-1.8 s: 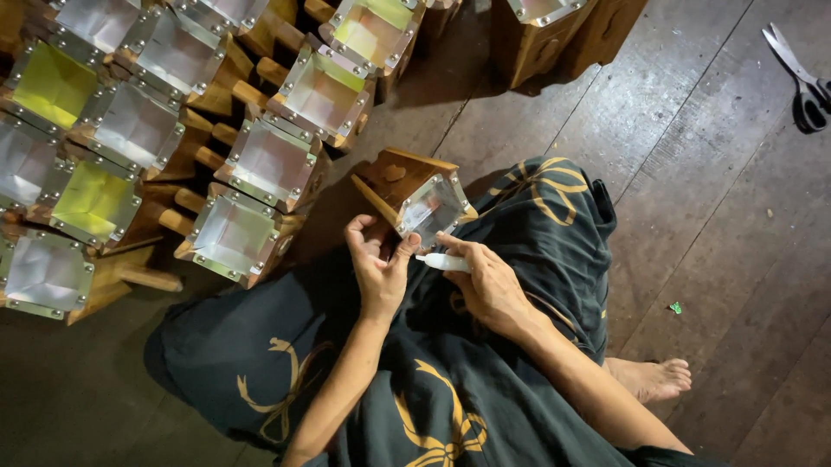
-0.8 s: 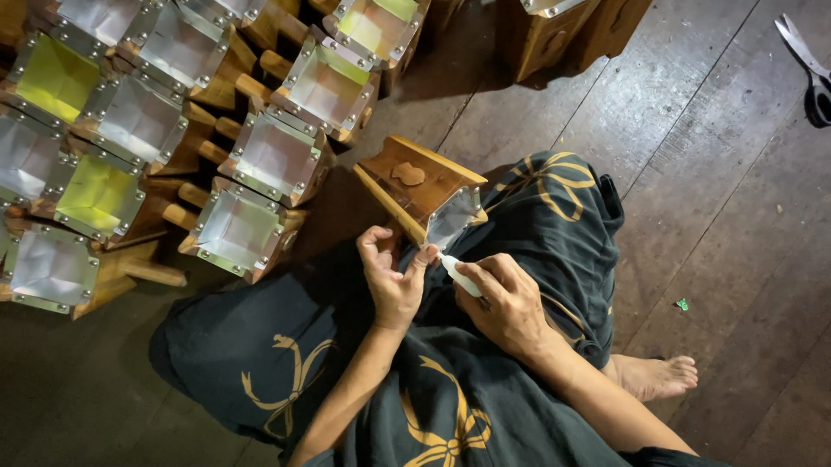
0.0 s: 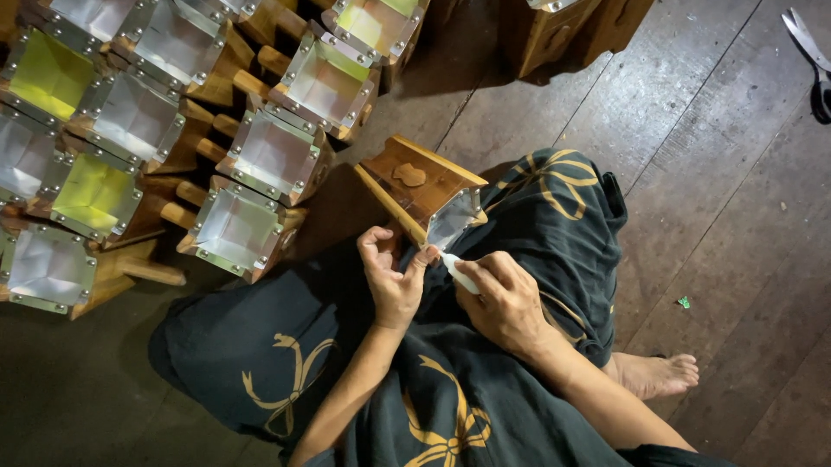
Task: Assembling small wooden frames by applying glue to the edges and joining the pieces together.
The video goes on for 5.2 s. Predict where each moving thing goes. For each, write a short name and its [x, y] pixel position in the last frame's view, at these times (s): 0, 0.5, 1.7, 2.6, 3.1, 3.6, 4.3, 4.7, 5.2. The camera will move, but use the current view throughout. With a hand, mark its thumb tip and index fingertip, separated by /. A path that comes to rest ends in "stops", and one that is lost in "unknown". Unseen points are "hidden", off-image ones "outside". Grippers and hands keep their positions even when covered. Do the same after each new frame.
wooden frame box with metal rim and handle: [422, 192] [414, 197] [419, 196] [422, 200] [403, 273] [413, 266] [414, 267] [413, 267] [383, 275]
small white glue bottle: [461, 274] [507, 240] [493, 239] [519, 217] [493, 219] [450, 219] [443, 215] [441, 216] [448, 224]
left hand: [435, 248]/[388, 236] [423, 249]/[380, 237] [430, 248]/[386, 236] [419, 226]/[381, 189] [376, 230]/[384, 210] [408, 212]/[410, 215] [410, 212]/[414, 216] [404, 215]/[412, 218] [357, 241]/[368, 221]
right hand: [457, 278]/[457, 268] [503, 242]/[504, 227] [492, 240]/[490, 232] [518, 228]/[527, 207] [494, 225]/[497, 210] [459, 222]/[454, 215] [454, 213]/[445, 218] [446, 220]/[442, 219] [447, 229]/[448, 213]

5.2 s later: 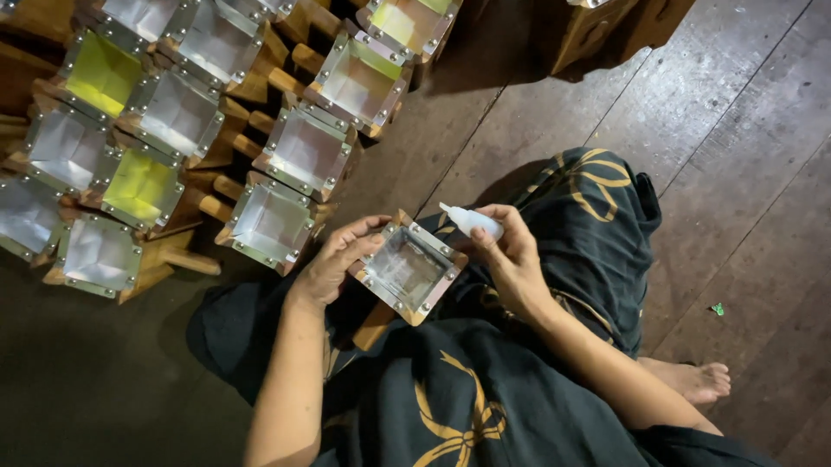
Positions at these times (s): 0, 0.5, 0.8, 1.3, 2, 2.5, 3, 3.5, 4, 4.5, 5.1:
wooden frame box with metal rim and handle: [408, 271] [414, 276] [425, 287] [437, 267] [444, 266] [448, 264] [449, 262] [454, 227] [455, 218] stops
small white glue bottle: [474, 223] [468, 231] [475, 236] [496, 243] [461, 230] [463, 228] [469, 221] [542, 205] [525, 200] [498, 194] [496, 192]
left hand: [383, 237]/[394, 217] [390, 250]/[375, 231] [403, 260]/[396, 233] [421, 222]/[433, 206] [433, 223]/[446, 213] [437, 222]/[449, 211] [438, 219]/[447, 209] [421, 213]/[414, 183] [429, 217]/[408, 196] [440, 214]/[413, 196] [444, 213]/[417, 196]
right hand: [473, 228]/[473, 212] [476, 239]/[480, 221] [479, 250]/[485, 227] [502, 250]/[498, 231] [465, 265]/[464, 235] [472, 275]/[474, 234] [475, 263]/[480, 228] [541, 212]/[550, 190] [528, 204]/[531, 188] [514, 201]/[502, 195] [510, 198]/[500, 195]

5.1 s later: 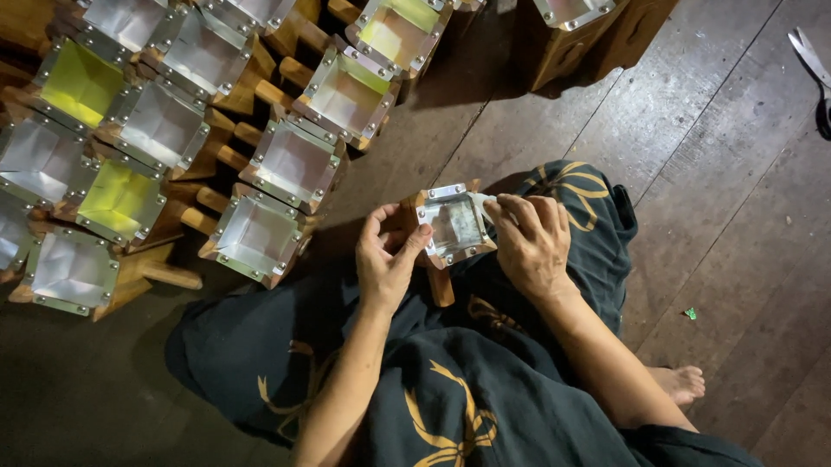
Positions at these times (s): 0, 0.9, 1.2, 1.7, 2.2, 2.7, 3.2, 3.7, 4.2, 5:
wooden frame box with metal rim and handle: [449, 227] [434, 228] [435, 229] [426, 221] [425, 227] [427, 226] [431, 243] [404, 252] [412, 245] [410, 245]
small white glue bottle: [484, 204] [482, 204] [481, 204] [502, 226] [488, 244] [488, 243] [526, 191] [469, 177] [454, 188] [454, 188]
left hand: [434, 224]/[406, 208] [440, 232]/[401, 221] [442, 233]/[403, 222] [434, 232]/[389, 228] [433, 239]/[389, 236] [441, 237]/[395, 234] [409, 263]/[370, 254] [379, 273]/[353, 261] [387, 258]/[358, 246] [389, 254]/[358, 248]
right hand: [497, 210]/[488, 207] [500, 207]/[482, 206] [497, 207]/[480, 210] [508, 230]/[505, 220] [492, 249]/[491, 244] [494, 246]/[492, 247] [525, 202]/[530, 187] [452, 189]/[460, 172] [454, 203]/[452, 191] [426, 236]/[429, 203]

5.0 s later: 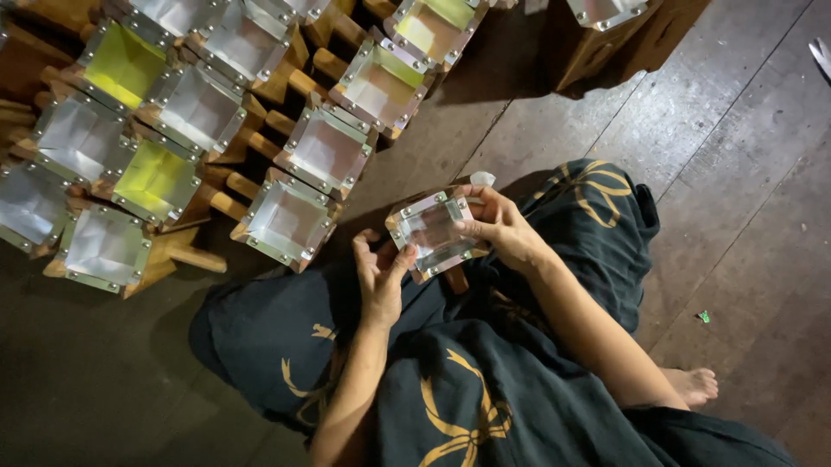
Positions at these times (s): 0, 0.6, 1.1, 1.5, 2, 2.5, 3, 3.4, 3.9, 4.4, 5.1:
wooden frame box with metal rim and handle: [435, 233] [434, 224] [435, 230] [436, 234] [438, 233] [449, 230] [460, 221] [443, 231] [441, 264] [440, 259] [440, 257]
small white glue bottle: [482, 180] [482, 180] [482, 180] [482, 180] [482, 180] [487, 177] [552, 183] [540, 204] [466, 219] [464, 212] [459, 213]
left hand: [415, 241]/[383, 235] [445, 254]/[395, 232] [453, 254]/[399, 233] [420, 258]/[392, 233] [424, 251]/[390, 230] [423, 244]/[404, 226] [441, 253]/[402, 232] [408, 236]/[371, 197] [401, 241]/[402, 222] [411, 231]/[417, 221] [417, 229]/[418, 223]
right hand: [452, 225]/[454, 193] [450, 253]/[456, 192] [447, 249]/[457, 199] [465, 241]/[472, 207] [480, 211]/[473, 193] [480, 188]/[493, 160] [537, 190]/[555, 192] [535, 208]/[540, 182] [484, 216]/[476, 214] [459, 214]/[453, 218] [452, 215]/[452, 220]

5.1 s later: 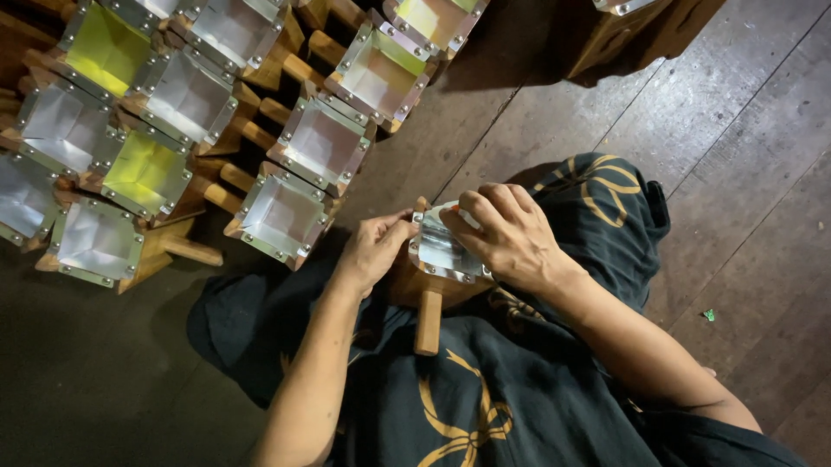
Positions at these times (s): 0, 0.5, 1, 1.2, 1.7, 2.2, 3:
wooden frame box with metal rim and handle: [441, 256] [449, 255] [456, 256] [455, 255] [450, 256] [473, 225] [451, 195]
small white glue bottle: [461, 215] [518, 220] [517, 232] [518, 234] [525, 220] [542, 156] [556, 127]
left hand: [418, 226]/[420, 218] [426, 228]/[422, 217] [437, 227]/[429, 215] [437, 226]/[429, 215] [430, 229]/[425, 215] [453, 189]/[468, 167] [491, 262]/[467, 279]
right hand: [454, 217]/[454, 222] [532, 221]/[523, 217] [524, 231]/[519, 238] [523, 233]/[518, 240] [536, 224]/[531, 208] [543, 171]/[541, 160] [554, 144]/[547, 132]

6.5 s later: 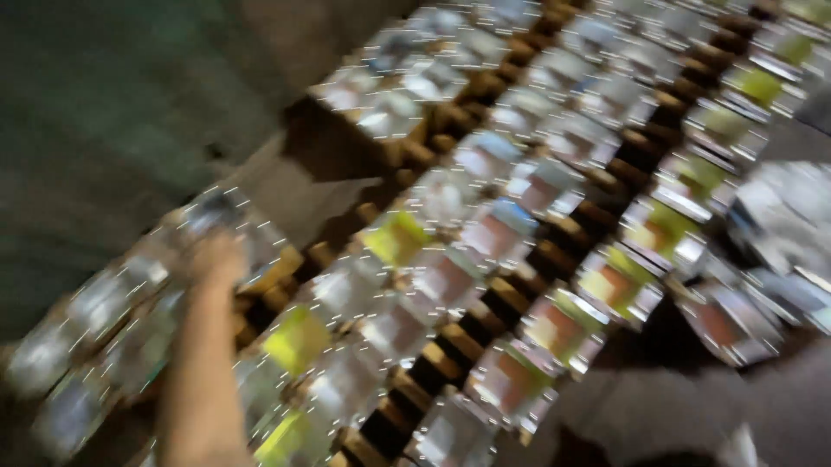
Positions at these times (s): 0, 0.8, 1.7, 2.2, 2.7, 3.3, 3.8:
wooden frame box with metal rim and handle: [218, 221] hidden hidden [294, 313] stops
small white glue bottle: [740, 449] [763, 440] outside outside outside outside [761, 430]
wooden frame box with metal rim and handle: [727, 324] [727, 324] [644, 459] outside outside outside outside
left hand: [236, 233]/[220, 234] [707, 344]/[665, 335] [599, 465]/outside unknown
right hand: [716, 459]/[722, 434] [745, 442]/[756, 430] outside outside outside outside [729, 428]/[784, 414]

